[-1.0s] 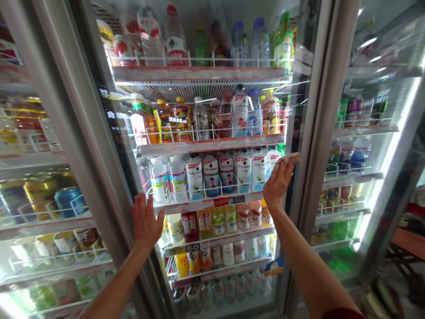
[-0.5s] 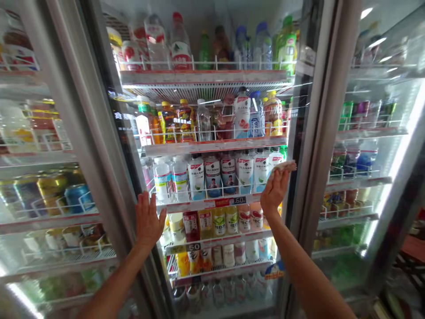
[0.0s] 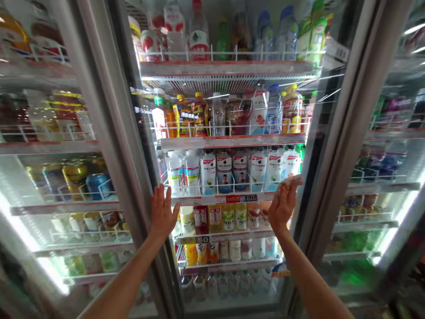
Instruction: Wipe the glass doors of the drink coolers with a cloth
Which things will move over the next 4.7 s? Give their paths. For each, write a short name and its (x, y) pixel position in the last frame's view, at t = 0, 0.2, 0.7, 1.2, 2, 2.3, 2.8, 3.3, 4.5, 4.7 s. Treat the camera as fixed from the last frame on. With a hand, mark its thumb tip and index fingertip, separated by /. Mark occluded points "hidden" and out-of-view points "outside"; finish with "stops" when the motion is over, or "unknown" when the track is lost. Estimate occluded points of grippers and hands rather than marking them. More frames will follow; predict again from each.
small pale cleaning cloth: (292, 183) (243, 179) (236, 164) (269, 154) (211, 146) (259, 96) (292, 74) (267, 50) (212, 81) (298, 55)
left hand: (179, 203)/(169, 189) (178, 203)/(168, 189) (177, 207)/(171, 192) (178, 198)/(171, 184) (177, 173)/(169, 156) (177, 167)/(167, 149) (176, 152)/(167, 132) (159, 134)/(150, 114) (194, 108)/(183, 84) (199, 108)/(187, 83)
right hand: (271, 198)/(276, 186) (234, 198)/(236, 185) (226, 188)/(225, 174) (249, 169)/(256, 154) (222, 163)/(213, 149) (246, 125)/(248, 106) (268, 99)/(274, 78) (243, 85)/(245, 58) (224, 108)/(212, 92) (280, 89)/(280, 69)

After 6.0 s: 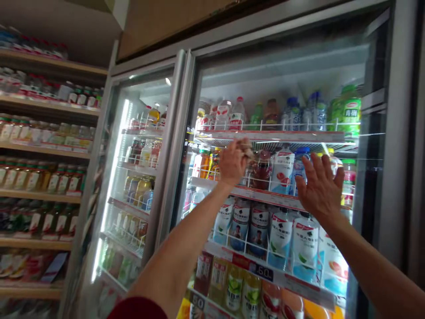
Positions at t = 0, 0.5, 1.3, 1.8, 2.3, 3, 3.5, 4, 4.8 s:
small pale cleaning cloth: (246, 150) (245, 152) (251, 163) (223, 160) (213, 152) (262, 189) (247, 195) (239, 197) (183, 177)
left hand: (244, 157)/(244, 152) (246, 164)/(248, 153) (243, 179)/(249, 168) (224, 172)/(226, 162) (217, 165)/(216, 150) (249, 200)/(258, 190) (233, 204)/(242, 195) (226, 205)/(233, 195) (194, 192)/(194, 180)
right hand: (298, 177)/(304, 158) (299, 178)/(305, 159) (304, 181)/(314, 162) (306, 182)/(315, 164) (307, 183)/(315, 164) (309, 184)/(314, 166) (309, 184)/(314, 166) (307, 185)/(313, 167) (305, 183)/(314, 166)

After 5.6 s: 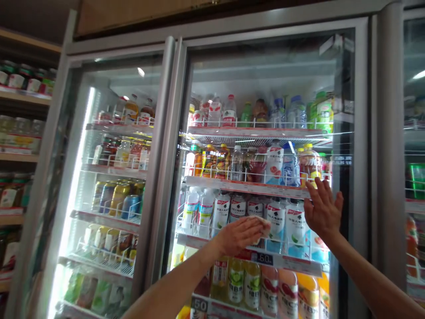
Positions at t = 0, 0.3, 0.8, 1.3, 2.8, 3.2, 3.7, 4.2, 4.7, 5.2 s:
small pale cleaning cloth: (262, 227) (211, 171) (215, 163) (200, 162) (221, 142) (258, 137) (309, 133) (333, 189) (325, 261) (269, 235)
left hand: (246, 233)/(256, 226) (215, 189)/(217, 175) (220, 180)/(222, 165) (207, 179)/(209, 167) (226, 158)/(228, 145) (260, 153)/(265, 141) (311, 149)/(325, 138) (321, 202)/(340, 196) (315, 273)/(332, 271) (255, 251)/(266, 245)
right hand: (305, 200)/(307, 183) (305, 199)/(308, 183) (307, 200)/(309, 182) (307, 199)/(309, 183) (309, 200)/(312, 183) (312, 201)/(321, 183) (413, 217)/(423, 192) (414, 214)/(415, 189) (373, 219)/(369, 197) (284, 213)/(277, 197)

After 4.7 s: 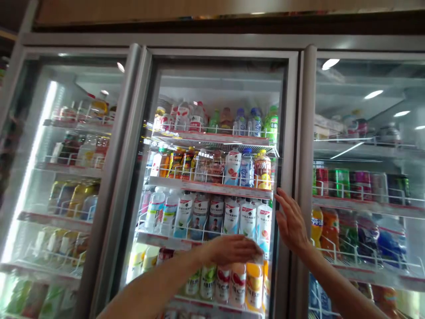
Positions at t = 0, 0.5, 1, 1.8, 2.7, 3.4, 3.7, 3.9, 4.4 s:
small pale cleaning cloth: (254, 249) (215, 229) (183, 235) (189, 201) (195, 208) (216, 212) (237, 208) (174, 211) (129, 209)
left hand: (244, 259)/(258, 256) (201, 243)/(211, 238) (170, 246)/(179, 241) (187, 219)/(184, 204) (165, 233)/(160, 215) (152, 234)/(151, 216) (151, 234)/(150, 216) (141, 235)/(144, 217) (99, 257)/(101, 235)
right hand: (280, 212)/(277, 194) (224, 209)/(217, 196) (216, 208)/(210, 195) (184, 220)/(182, 202) (191, 229)/(184, 217) (212, 233)/(206, 218) (225, 218)/(230, 203) (166, 233)/(160, 219) (126, 233)/(117, 223)

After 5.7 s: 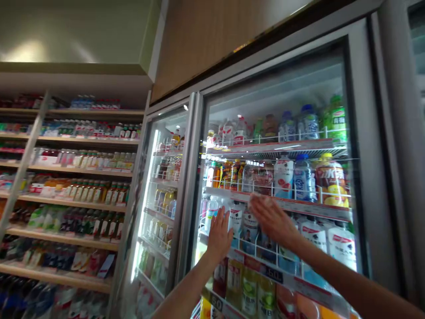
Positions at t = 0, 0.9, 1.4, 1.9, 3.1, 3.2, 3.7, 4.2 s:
small pale cleaning cloth: (258, 201) (275, 215) (236, 194) (206, 175) (248, 139) (238, 164) (262, 173) (268, 193)
left hand: (228, 228)/(229, 213) (234, 218)/(235, 204) (214, 211)/(214, 199) (186, 212)/(187, 200) (201, 197)/(201, 184) (206, 196)/(206, 184) (231, 183)/(231, 169) (236, 186)/(235, 173)
right hand: (263, 222)/(251, 208) (285, 236)/(269, 220) (239, 207)/(230, 195) (206, 193)/(200, 183) (239, 156)/(239, 143) (237, 180)/(232, 167) (263, 191)/(257, 176) (270, 212)/(261, 197)

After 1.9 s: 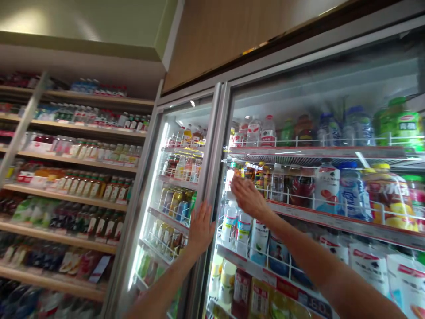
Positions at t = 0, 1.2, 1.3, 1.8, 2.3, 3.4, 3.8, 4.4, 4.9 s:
small pale cleaning cloth: (236, 179) (298, 140) (282, 168) (317, 183) (325, 208) (263, 170) (224, 174) (218, 191) (305, 171)
left hand: (212, 221)/(212, 206) (234, 205)/(234, 189) (240, 205)/(240, 189) (273, 191)/(272, 174) (278, 195)/(275, 179) (227, 186)/(225, 173) (209, 189)/(208, 177) (206, 198)/(205, 185) (239, 212)/(236, 194)
right hand: (237, 200)/(229, 188) (284, 159)/(284, 143) (280, 188)/(274, 172) (319, 205)/(310, 186) (329, 232)/(317, 212) (265, 183)/(260, 168) (222, 189)/(217, 177) (219, 210)/(211, 201) (296, 196)/(290, 175)

